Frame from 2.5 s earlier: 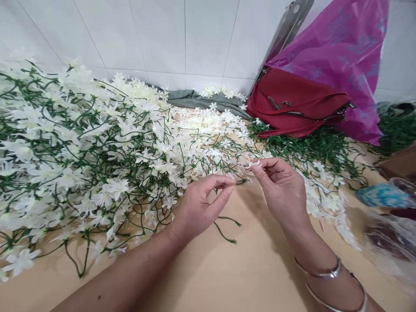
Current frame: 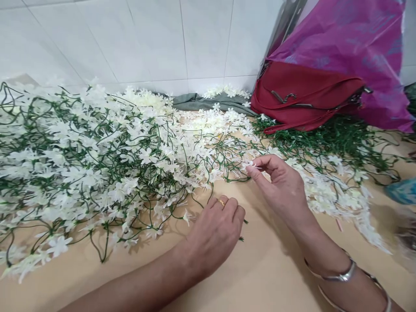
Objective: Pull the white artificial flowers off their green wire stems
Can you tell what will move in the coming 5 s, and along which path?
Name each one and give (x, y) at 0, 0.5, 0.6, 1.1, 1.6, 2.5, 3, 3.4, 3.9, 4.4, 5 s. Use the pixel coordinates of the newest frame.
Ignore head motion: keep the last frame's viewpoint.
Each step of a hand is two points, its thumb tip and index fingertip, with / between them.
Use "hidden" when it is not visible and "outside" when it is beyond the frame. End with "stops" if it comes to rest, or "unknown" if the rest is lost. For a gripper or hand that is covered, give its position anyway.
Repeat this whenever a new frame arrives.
green forked wire stem: (242, 229) (231, 206) (224, 189) (221, 192) (223, 196) (222, 198) (220, 198) (219, 197) (220, 198) (222, 196) hidden
white artificial flower: (248, 166) (246, 170) (245, 174) (236, 180) (232, 182) (230, 183) (227, 185) (228, 181) (227, 184) (228, 179) (226, 178)
left hand: (232, 217)/(237, 219) (228, 193)/(237, 191) (222, 184)/(228, 183) (222, 184)/(223, 187) (225, 186)/(227, 189) (224, 186)/(226, 189) (222, 185)/(223, 190) (220, 184)/(222, 187) (220, 185)/(223, 190) (220, 182)/(222, 187) (218, 187)/(230, 193)
right hand: (248, 166)/(252, 169) (243, 171)/(245, 173) (242, 173)/(242, 176) (233, 178)/(235, 184) (228, 179)/(232, 185) (226, 182)/(230, 185) (222, 182)/(229, 185) (225, 181)/(228, 179) (223, 182)/(227, 185) (234, 178)/(237, 176) (284, 169)/(280, 171)

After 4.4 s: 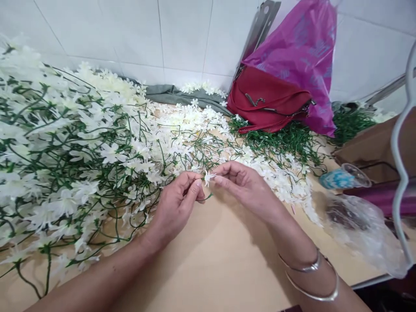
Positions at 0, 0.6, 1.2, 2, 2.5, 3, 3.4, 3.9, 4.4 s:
green forked wire stem: (202, 196) hidden hidden hidden (189, 188) (197, 194) hidden hidden hidden
white artificial flower: hidden hidden (207, 182) (207, 181) (205, 217) (208, 217) (205, 180) stops
left hand: (201, 181)/(202, 187) (198, 187)/(210, 192) (206, 185)/(208, 183) (203, 183)/(203, 186) (205, 185)/(204, 185) (209, 218)/(210, 216) (204, 179)/(204, 177) (204, 182)/(205, 182) (201, 182)/(197, 180)
right hand: (215, 176)/(217, 174) (255, 166)/(252, 168) (205, 187)/(213, 183) (237, 168)/(231, 167) (233, 166)/(234, 167) (235, 162)/(233, 162) (211, 180)/(220, 180) (205, 185)/(212, 176) (205, 182)/(202, 178)

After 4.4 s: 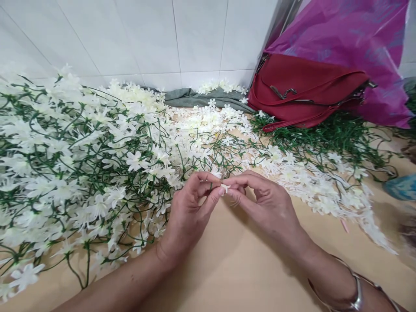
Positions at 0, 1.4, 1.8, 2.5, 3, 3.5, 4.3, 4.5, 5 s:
green forked wire stem: hidden (210, 201) (195, 180) (223, 182) (241, 196) (225, 208) (227, 216) (227, 218) (226, 220)
white artificial flower: hidden (214, 176) (195, 136) (215, 174) (227, 195) (240, 215) (240, 223) (243, 224) (242, 226)
white artificial flower: (225, 188) (243, 186) (219, 215) (243, 189) (266, 204) (243, 195) (237, 200) (237, 201) (235, 198)
left hand: (223, 189)/(218, 185) (188, 158)/(199, 150) (193, 159)/(203, 148) (220, 185)/(224, 167) (232, 205)/(249, 193) (225, 193)/(227, 200) (229, 197)/(231, 205) (229, 198)/(230, 207) (226, 199)/(229, 209)
right hand: (227, 188)/(223, 185) (240, 182)/(234, 164) (214, 214)/(205, 211) (242, 187)/(243, 183) (260, 200)/(260, 197) (241, 193)/(243, 191) (235, 196)/(241, 193) (235, 197)/(241, 193) (232, 195)/(237, 194)

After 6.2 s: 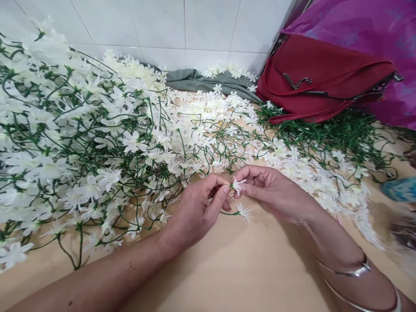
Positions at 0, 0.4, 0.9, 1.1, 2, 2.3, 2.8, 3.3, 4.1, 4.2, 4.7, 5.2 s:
green forked wire stem: (227, 210) (226, 210) (225, 210) (226, 211) (216, 187) (199, 186) hidden hidden hidden hidden hidden hidden
white artificial flower: (243, 211) (241, 212) (239, 212) (239, 213) (236, 198) hidden hidden hidden hidden hidden hidden hidden
white artificial flower: (237, 185) (237, 186) (235, 188) (235, 188) (227, 179) (212, 182) hidden hidden hidden hidden hidden hidden
green forked wire stem: hidden hidden hidden hidden hidden hidden (234, 184) (233, 188) (230, 212) (227, 213) (219, 209) (227, 193)
left hand: (228, 187)/(229, 196) (227, 188)/(229, 197) (227, 190)/(229, 200) (226, 190)/(228, 200) (214, 184)/(218, 182) (197, 182)/(210, 153) (226, 183)/(243, 184) (228, 184)/(231, 172) (239, 194)/(242, 194) (239, 194)/(239, 197) (227, 178)/(227, 188) (231, 184)/(231, 188)
right hand: (235, 187)/(236, 184) (232, 189)/(237, 187) (231, 188)/(237, 191) (230, 187)/(238, 192) (283, 149)/(281, 149) (274, 158)/(265, 156) (242, 191)/(233, 198) (232, 211)/(234, 212) (263, 156)/(260, 161) (265, 153)/(263, 157) (253, 163)/(254, 169) (246, 185)/(241, 193)

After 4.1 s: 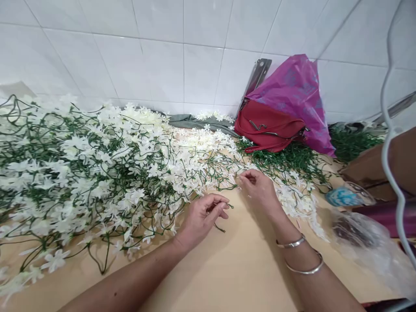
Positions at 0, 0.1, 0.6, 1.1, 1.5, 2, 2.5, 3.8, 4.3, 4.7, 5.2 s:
green forked wire stem: (220, 217) (218, 218) (212, 213) (217, 203) (215, 210) (213, 210) (218, 194) (215, 201) (213, 204) (213, 211) (214, 201)
white artificial flower: hidden hidden hidden hidden hidden hidden (235, 191) (216, 191) (218, 196) (219, 194) (222, 195)
left hand: (224, 203)/(227, 204) (225, 203)/(225, 206) (216, 192)/(217, 200) (219, 196)/(219, 199) (217, 196)/(217, 200) (213, 193)/(215, 187) (210, 192)/(216, 195) (214, 193)/(213, 190) (217, 196)/(218, 195) stops
right hand: (241, 177)/(239, 180) (241, 175)/(241, 178) (234, 182)/(235, 186) (230, 197)/(227, 204) (239, 194)/(242, 198) (258, 168)/(252, 163) (238, 182)/(236, 179) (228, 189)/(233, 186) (223, 195)/(225, 194) (222, 195)/(227, 188) (225, 195)/(225, 197)

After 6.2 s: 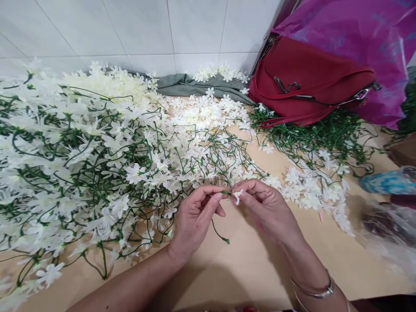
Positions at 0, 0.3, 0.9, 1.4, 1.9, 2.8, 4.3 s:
green forked wire stem: (214, 220) (218, 221) (219, 226) (217, 226) (217, 229) (217, 230) (226, 237)
white artificial flower: (237, 196) (235, 197) (233, 196) (231, 198) (230, 199) (232, 199) (243, 206)
heap of loose white petals: (310, 188) (310, 188) (310, 188) (310, 188) (310, 188) (310, 188) (241, 170)
left hand: (220, 194)/(224, 191) (222, 197)/(225, 195) (226, 199)/(228, 201) (225, 200)/(226, 205) (226, 200)/(226, 206) (224, 200)/(227, 207) (233, 207)/(234, 211)
right hand: (237, 192)/(237, 196) (235, 195)/(237, 197) (233, 196)/(235, 198) (229, 198)/(233, 201) (228, 197)/(232, 200) (231, 197)/(235, 202) (242, 172)/(245, 152)

